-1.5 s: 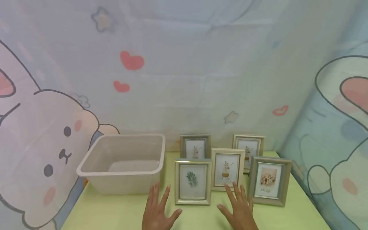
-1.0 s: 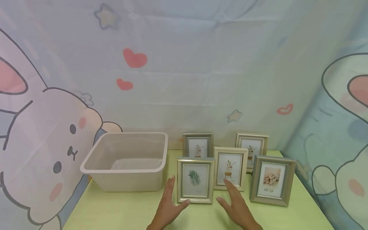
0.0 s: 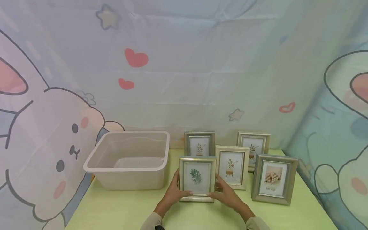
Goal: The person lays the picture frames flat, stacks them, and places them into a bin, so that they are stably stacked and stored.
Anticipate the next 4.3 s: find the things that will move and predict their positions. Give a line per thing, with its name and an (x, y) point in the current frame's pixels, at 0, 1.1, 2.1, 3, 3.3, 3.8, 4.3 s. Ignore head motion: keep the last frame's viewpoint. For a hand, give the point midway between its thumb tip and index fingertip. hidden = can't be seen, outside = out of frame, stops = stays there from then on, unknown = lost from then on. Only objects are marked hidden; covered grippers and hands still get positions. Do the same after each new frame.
gold picture frame with green leaf print: (197, 179) (196, 181) (198, 190) (195, 204) (195, 205) (196, 209) (195, 210)
left hand: (184, 175) (185, 177) (183, 183) (179, 197) (179, 197) (179, 202) (179, 203)
right hand: (209, 178) (209, 177) (212, 183) (207, 197) (208, 199) (208, 207) (208, 211)

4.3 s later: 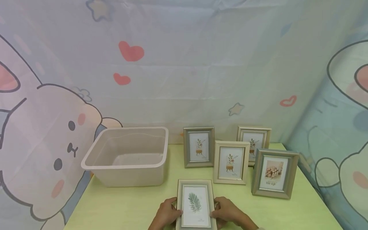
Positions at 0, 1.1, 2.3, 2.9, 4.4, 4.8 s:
left hand: (179, 199) (178, 200) (195, 163) (209, 160) (213, 159) (211, 159)
right hand: (208, 207) (210, 207) (230, 169) (233, 166) (236, 164) (237, 162)

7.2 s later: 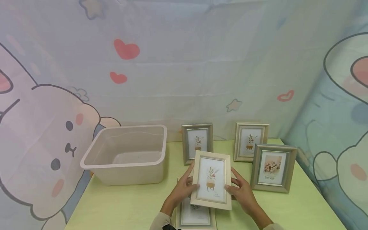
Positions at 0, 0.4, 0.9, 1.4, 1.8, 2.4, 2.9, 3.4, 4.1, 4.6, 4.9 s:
cream picture frame with potted plant print: (212, 180) (206, 189) (200, 196) (195, 199) stops
left hand: (194, 169) (189, 178) (183, 186) (180, 189) (179, 189) (180, 190) (179, 182) (201, 167) (228, 160) (238, 161) (245, 161)
right hand: (224, 172) (218, 179) (212, 187) (207, 190) (206, 191) (208, 192) (213, 187) (245, 166) (285, 160) (283, 160) (280, 160)

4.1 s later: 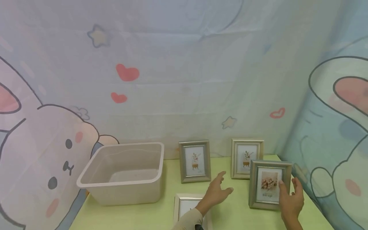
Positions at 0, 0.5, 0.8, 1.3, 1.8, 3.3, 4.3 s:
gray picture frame with pink flower print: (270, 185) (270, 185) (269, 185) (269, 185) (268, 187) (254, 191) (233, 198)
left hand: (225, 175) (235, 176) (242, 176) (248, 181) (252, 182) (234, 181) (215, 185)
right hand: (281, 174) (280, 175) (277, 175) (273, 176) (272, 177) (263, 183) (245, 188)

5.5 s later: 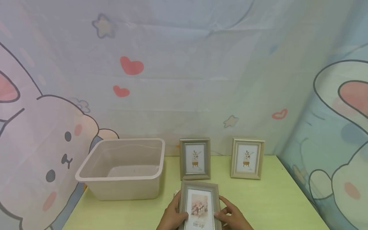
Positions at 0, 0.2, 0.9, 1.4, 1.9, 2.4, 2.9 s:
gray picture frame with pink flower print: (200, 210) (196, 211) (192, 215) stops
left hand: (182, 196) (179, 198) (174, 204) (173, 205) (172, 196) (180, 173) (182, 159)
right hand: (214, 198) (211, 200) (206, 204) (206, 203) (211, 196) (215, 180) (212, 167)

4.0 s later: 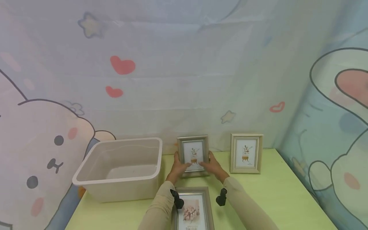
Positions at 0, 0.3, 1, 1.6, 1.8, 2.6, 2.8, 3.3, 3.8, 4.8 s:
gray picture frame with potted plant print: (193, 157) (194, 157) (194, 157) (197, 157) (198, 155) (202, 158) (202, 162) (200, 168) (199, 174) (194, 203)
left hand: (182, 154) (183, 155) (182, 157) (184, 155) (186, 152) (189, 153) (188, 155) (185, 160) (183, 166) (177, 193)
right hand: (202, 154) (203, 154) (205, 153) (209, 153) (210, 151) (216, 152) (216, 155) (213, 161) (213, 166) (207, 191)

